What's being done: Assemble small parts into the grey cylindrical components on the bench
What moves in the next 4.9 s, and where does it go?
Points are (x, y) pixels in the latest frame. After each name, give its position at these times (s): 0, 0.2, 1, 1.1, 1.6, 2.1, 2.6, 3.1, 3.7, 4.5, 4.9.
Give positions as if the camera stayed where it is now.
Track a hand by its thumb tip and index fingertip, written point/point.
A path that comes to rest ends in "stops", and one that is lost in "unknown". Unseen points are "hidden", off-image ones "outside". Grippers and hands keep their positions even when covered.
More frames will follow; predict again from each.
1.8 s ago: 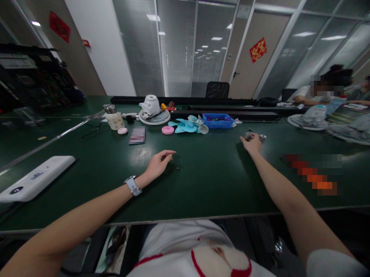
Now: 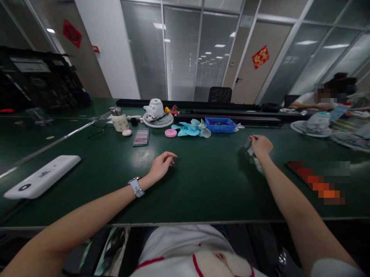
short grey metal cylinder: (248, 143) (251, 141) (251, 141) (251, 141) (222, 142) (186, 170) (185, 170) (232, 137) (241, 140) stops
left hand: (172, 157)/(176, 157) (172, 157)/(176, 157) (172, 158)/(176, 157) (172, 158)/(176, 157) (178, 160)/(179, 157) (186, 167)/(187, 163) (184, 161)/(185, 161) (182, 169)/(183, 169) (171, 152)/(172, 153) (173, 153)/(173, 155) (174, 154)/(174, 155)
right hand: (252, 137)/(253, 137) (248, 138)/(252, 138) (245, 141)/(253, 139) (245, 141)/(253, 139) (219, 145)/(224, 139) (184, 179)/(183, 161) (183, 179)/(182, 158) (228, 139)/(233, 128) (216, 145)/(217, 135) (189, 169)/(184, 167) (241, 135)/(240, 131)

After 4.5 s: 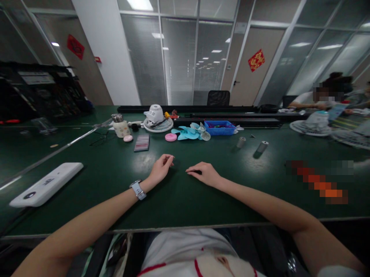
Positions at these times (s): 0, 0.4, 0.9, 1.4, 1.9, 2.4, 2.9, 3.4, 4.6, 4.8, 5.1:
short grey metal cylinder: (241, 142) (241, 142) (241, 142) (241, 142) (241, 142) (242, 142) (187, 173) (187, 173) (232, 145) (237, 142) (237, 142)
left hand: (174, 157)/(174, 159) (175, 158)/(175, 159) (175, 159)/(175, 161) (175, 159)/(176, 161) (176, 160)/(177, 162) (177, 161)/(177, 162) (187, 170)/(189, 167) (186, 165)/(187, 167) (176, 161)/(178, 161) (169, 157)/(170, 155) (171, 163)/(178, 159)
right hand: (190, 173)/(186, 171) (241, 137)/(239, 133) (245, 137)/(243, 135) (245, 138)/(243, 136) (241, 139)/(244, 137) (237, 143)/(243, 138) (185, 182)/(185, 160) (184, 182)/(185, 173) (229, 142)/(236, 134) (201, 159)/(197, 150) (184, 182)/(175, 178)

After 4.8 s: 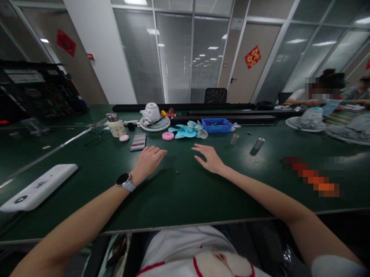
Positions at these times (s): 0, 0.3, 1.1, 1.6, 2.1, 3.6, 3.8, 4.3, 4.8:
short grey metal cylinder: (235, 139) (235, 139) (235, 139) (235, 139) (235, 139) (188, 165) (187, 167) (185, 167) (237, 138)
left hand: (166, 156)/(167, 153) (168, 161)/(174, 157) (168, 162)/(175, 157) (167, 162)/(174, 157) (167, 162)/(174, 158) (183, 166)/(185, 162) (184, 166)/(185, 161) (179, 164)/(181, 162) (179, 170)/(180, 166)
right hand: (198, 157)/(194, 148) (181, 180)/(172, 177) (231, 132)/(229, 129) (237, 132)/(235, 129) (237, 133)/(235, 131) (185, 173)/(186, 155) (184, 175)/(184, 157) (184, 176)/(183, 165) (231, 139)/(235, 136)

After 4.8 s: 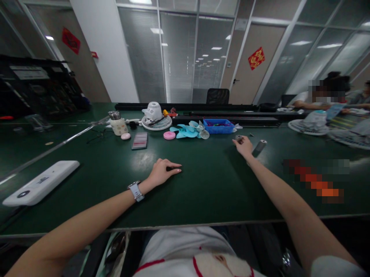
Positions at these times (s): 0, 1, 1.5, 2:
left hand: (179, 169)/(180, 166) (170, 158)/(171, 157) stops
right hand: (232, 140)/(237, 137) (198, 163)/(187, 161) (247, 138)/(243, 134) (244, 136)/(239, 133)

